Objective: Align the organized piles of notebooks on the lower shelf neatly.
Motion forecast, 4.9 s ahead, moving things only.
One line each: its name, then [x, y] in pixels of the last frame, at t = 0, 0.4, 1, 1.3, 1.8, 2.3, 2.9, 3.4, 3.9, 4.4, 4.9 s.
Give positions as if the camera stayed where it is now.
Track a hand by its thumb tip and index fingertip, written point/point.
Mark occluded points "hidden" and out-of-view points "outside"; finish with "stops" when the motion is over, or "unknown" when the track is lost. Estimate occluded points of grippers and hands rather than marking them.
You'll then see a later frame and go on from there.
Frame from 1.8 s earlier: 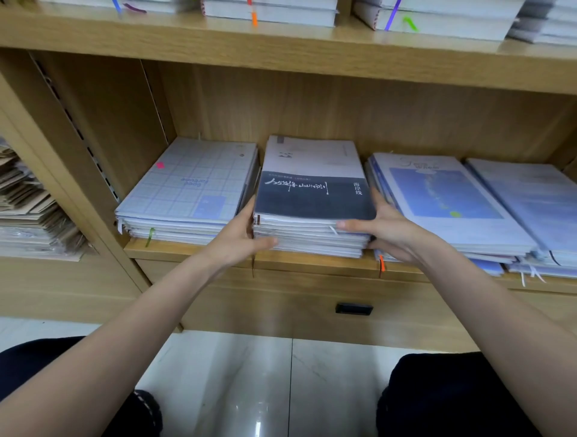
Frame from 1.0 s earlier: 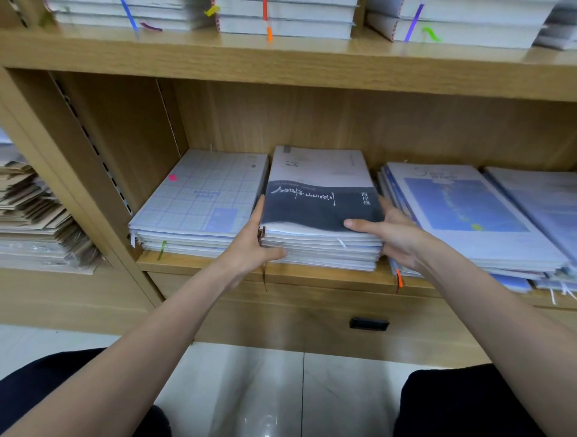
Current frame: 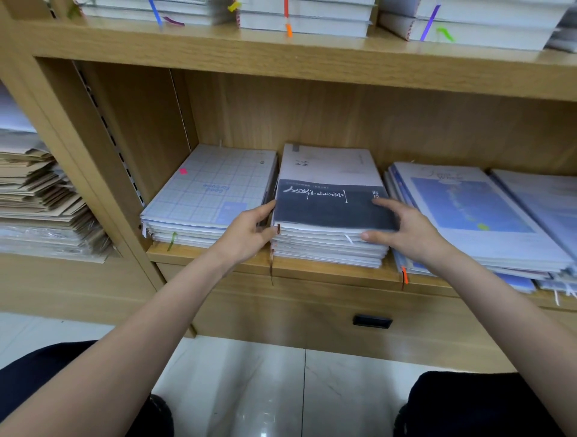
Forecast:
left hand: [277, 229]/[280, 198] [280, 229]/[280, 198] [271, 231]/[276, 194] [271, 230]/[275, 194] [269, 232]/[273, 197] [275, 254]/[273, 210] [275, 255]/[273, 214] [273, 259]/[272, 218] [268, 258]/[270, 222] [270, 255]/[272, 221] [271, 259]/[273, 218]
right hand: [358, 234]/[369, 195] [367, 240]/[371, 200] [369, 238]/[375, 201] [369, 238]/[374, 201] [377, 237]/[383, 200] [364, 257]/[385, 197] [365, 253]/[394, 199] [364, 263]/[384, 249] [366, 262]/[384, 246] stops

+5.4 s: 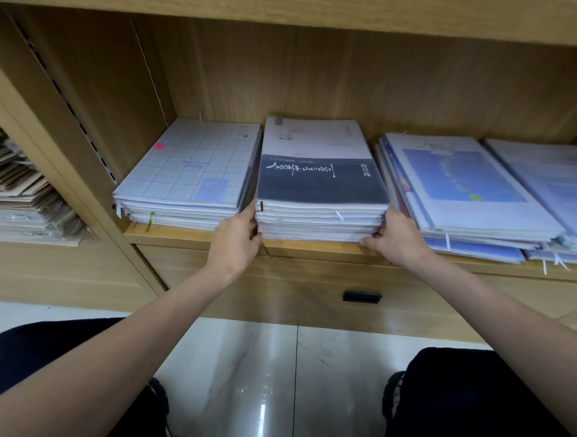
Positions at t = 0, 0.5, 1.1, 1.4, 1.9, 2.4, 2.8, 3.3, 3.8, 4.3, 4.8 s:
left hand: [260, 231]/[261, 207] [257, 235]/[257, 204] [256, 243]/[257, 206] [257, 238]/[260, 210] [251, 231]/[254, 206] [267, 232]/[255, 178] [261, 225]/[254, 174] [254, 211]/[255, 173] [252, 209]/[253, 175] [251, 228]/[253, 186] [253, 227]/[253, 222]
right hand: [358, 242]/[369, 220] [359, 237]/[370, 220] [358, 245]/[371, 216] [359, 244]/[373, 213] [353, 240]/[367, 222] [337, 230]/[357, 186] [339, 225]/[365, 169] [344, 216]/[366, 167] [346, 215]/[362, 171] [348, 223]/[363, 171] [350, 226]/[362, 169]

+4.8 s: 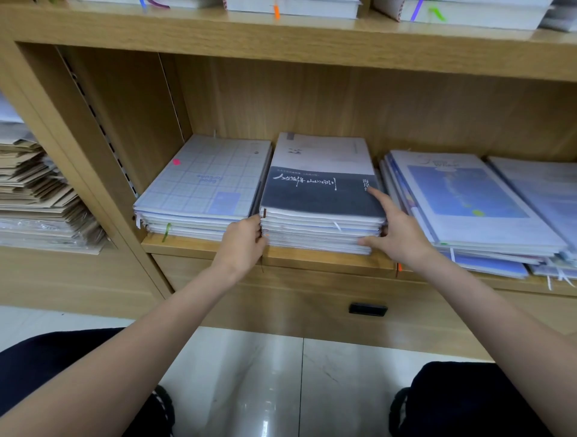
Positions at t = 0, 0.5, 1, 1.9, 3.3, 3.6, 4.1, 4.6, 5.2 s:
left hand: [263, 238]/[263, 234] [269, 239]/[267, 220] [266, 219]/[263, 205] [263, 223]/[260, 203] [263, 251]/[264, 223] [263, 247]/[263, 218] [268, 214]/[272, 191] [267, 213]/[271, 183] [278, 249]/[266, 183]
right hand: [356, 239]/[367, 185] [356, 241]/[366, 184] [354, 225]/[366, 183] [355, 231]/[367, 184] [352, 247]/[376, 183] [351, 246]/[374, 183] [356, 222]/[373, 186] [357, 230]/[358, 187] [344, 245]/[368, 185]

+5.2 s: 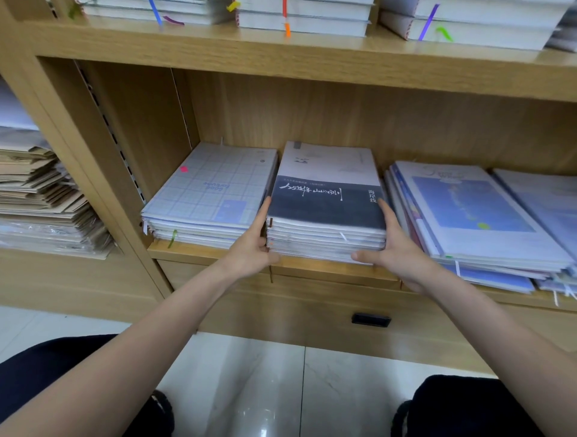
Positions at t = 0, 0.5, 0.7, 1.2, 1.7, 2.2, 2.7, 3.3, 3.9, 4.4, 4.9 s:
stack of white notebooks with blue cover picture: [470, 217] [470, 217] [470, 217] [470, 217] [470, 217] [470, 217] [470, 217] [470, 217] [459, 218] [465, 219] [456, 220]
left hand: [283, 258]/[272, 193] [273, 267]/[271, 207] [265, 260]/[268, 228] [266, 254]/[270, 242] [266, 251]/[271, 240] [269, 252]/[272, 236] [276, 251]/[269, 208] [377, 247]/[385, 205] [420, 281]/[435, 225] [411, 284]/[425, 228] [407, 286]/[393, 226]
right hand: [349, 255]/[374, 196] [351, 256]/[375, 196] [365, 259]/[382, 196] [368, 264]/[380, 201] [364, 264]/[381, 202] [365, 261]/[379, 200] [365, 232]/[376, 198] [476, 236]/[491, 208] [495, 284]/[509, 223] [490, 279]/[517, 223] [489, 297]/[504, 251]

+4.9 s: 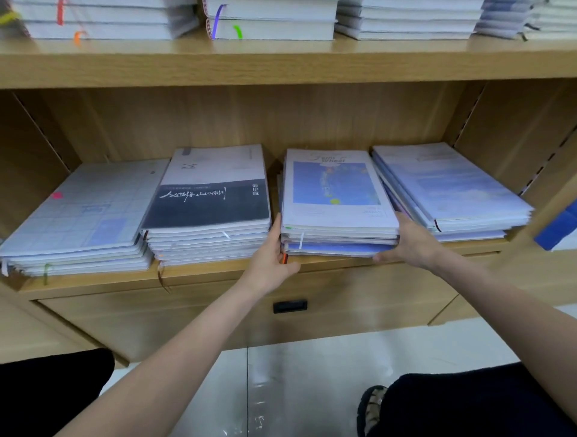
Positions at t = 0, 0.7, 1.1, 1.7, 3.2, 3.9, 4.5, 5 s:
stack of white notebooks with blue cover picture: [335, 198] [332, 195] [335, 196] [332, 194] [325, 193] stops
left hand: [299, 268]/[280, 214] [292, 265]/[280, 216] [297, 267]/[289, 214] [293, 233]/[280, 203] [289, 255]/[282, 212] [282, 236]/[279, 208] [283, 248]/[284, 228] [281, 252]/[284, 233]
right hand: [370, 261]/[380, 217] [367, 249]/[380, 213] [371, 236]/[382, 187] [364, 233]/[375, 187] [359, 233]/[367, 181] [362, 229]/[377, 185] [365, 246]/[372, 187] [362, 245]/[368, 185]

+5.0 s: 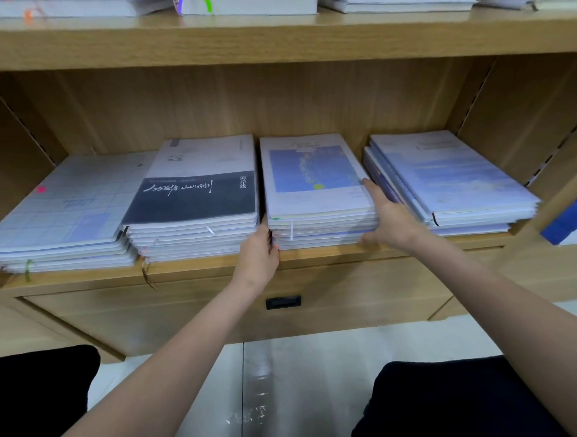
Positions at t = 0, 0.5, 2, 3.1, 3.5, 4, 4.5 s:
left hand: [271, 249]/[275, 229] [276, 256]/[273, 211] [292, 267]/[279, 223] [290, 258]/[275, 210] [292, 252]/[268, 205] [283, 227]/[287, 183] [279, 238]/[294, 188]
right hand: [356, 241]/[362, 177] [351, 240]/[367, 180] [352, 235]/[359, 197] [360, 233]/[372, 190] [365, 219]/[366, 182] [355, 220]/[353, 179] [363, 236]/[354, 180]

